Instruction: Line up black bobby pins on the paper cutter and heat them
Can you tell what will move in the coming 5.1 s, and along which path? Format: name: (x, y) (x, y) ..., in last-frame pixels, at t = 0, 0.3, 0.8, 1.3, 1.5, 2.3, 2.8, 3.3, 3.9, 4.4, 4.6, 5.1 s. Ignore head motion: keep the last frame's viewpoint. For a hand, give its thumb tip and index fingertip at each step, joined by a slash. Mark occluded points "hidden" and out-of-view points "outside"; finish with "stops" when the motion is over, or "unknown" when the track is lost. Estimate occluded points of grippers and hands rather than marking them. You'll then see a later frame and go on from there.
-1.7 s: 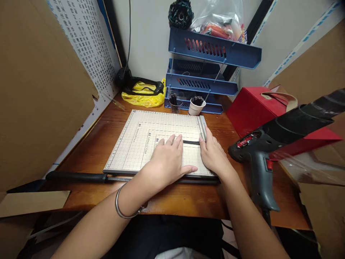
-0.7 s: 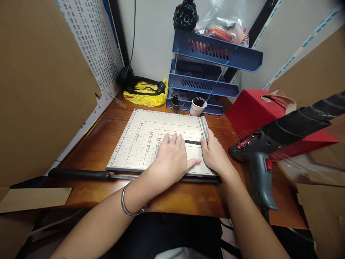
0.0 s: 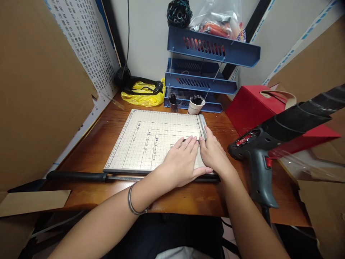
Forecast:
right hand: (201, 137)/(204, 127) (204, 136)/(205, 126) (202, 139)/(207, 130) (203, 138)/(207, 130) (203, 137)/(206, 131) (208, 137)/(210, 129) (203, 137)/(209, 127) (203, 137)/(204, 128) (202, 138)/(201, 136) (203, 141)/(201, 135) (202, 140)/(201, 135) (204, 139)/(204, 132)

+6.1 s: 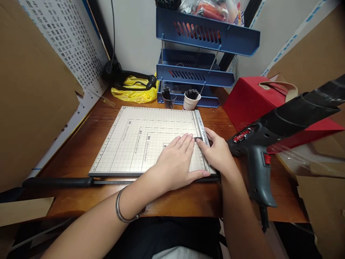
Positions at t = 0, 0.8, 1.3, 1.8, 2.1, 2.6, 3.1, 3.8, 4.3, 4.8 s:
left hand: (211, 175)/(194, 139) (210, 174)/(194, 139) (210, 175)/(194, 139) (211, 175)/(194, 139) (211, 174)/(194, 140) (195, 159)/(175, 131) (194, 162)/(174, 135) (196, 163)/(175, 135) (190, 152)/(172, 137) (194, 148)/(179, 152)
right hand: (198, 139)/(197, 129) (198, 135)/(197, 131) (200, 135)/(197, 131) (202, 133)/(199, 130) (208, 129)/(202, 131) (206, 131)/(201, 132) (202, 133)/(200, 131) (204, 132)/(204, 129) (275, 152)/(282, 145) (266, 150)/(265, 148)

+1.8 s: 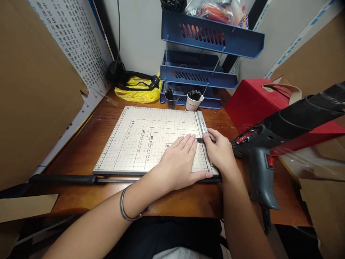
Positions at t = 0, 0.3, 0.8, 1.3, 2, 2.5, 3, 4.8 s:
black heat gun: (276, 134) (276, 134) (276, 134) (276, 134) (276, 134) (276, 134) (276, 134) outside
left hand: (214, 175)/(196, 139) (214, 175)/(197, 140) (198, 160)/(178, 131) (197, 162)/(177, 134) (198, 163)/(177, 134) (192, 152)/(175, 137) (197, 148)/(181, 151) outside
right hand: (204, 133)/(202, 130) (210, 130)/(204, 132) (209, 132)/(204, 132) (204, 133)/(203, 131) (206, 133)/(207, 130) (278, 154)/(285, 147) (269, 151)/(268, 149) unknown

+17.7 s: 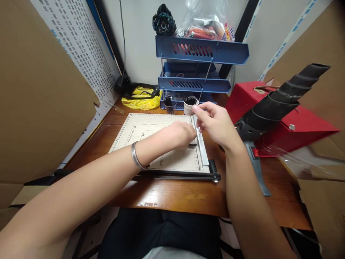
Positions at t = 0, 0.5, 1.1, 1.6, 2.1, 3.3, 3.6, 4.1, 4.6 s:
bunch of black bobby pins: (192, 145) (183, 129) (185, 127) (179, 123) (180, 124) stops
left hand: (184, 144)/(186, 145) (184, 131)/(180, 137) (192, 131)/(195, 128) (186, 124)/(186, 122) (187, 123)/(187, 122) (187, 124)/(183, 127) (186, 123)/(188, 127) (185, 123)/(179, 112) (188, 125)/(184, 115)
right hand: (197, 103)/(196, 113) (193, 126)/(194, 127) (184, 126)/(186, 134) (184, 127)/(184, 125) (179, 134)/(179, 141) (178, 135)/(177, 142) (178, 135)/(180, 144) (179, 136)/(180, 141) (181, 136)/(180, 139)

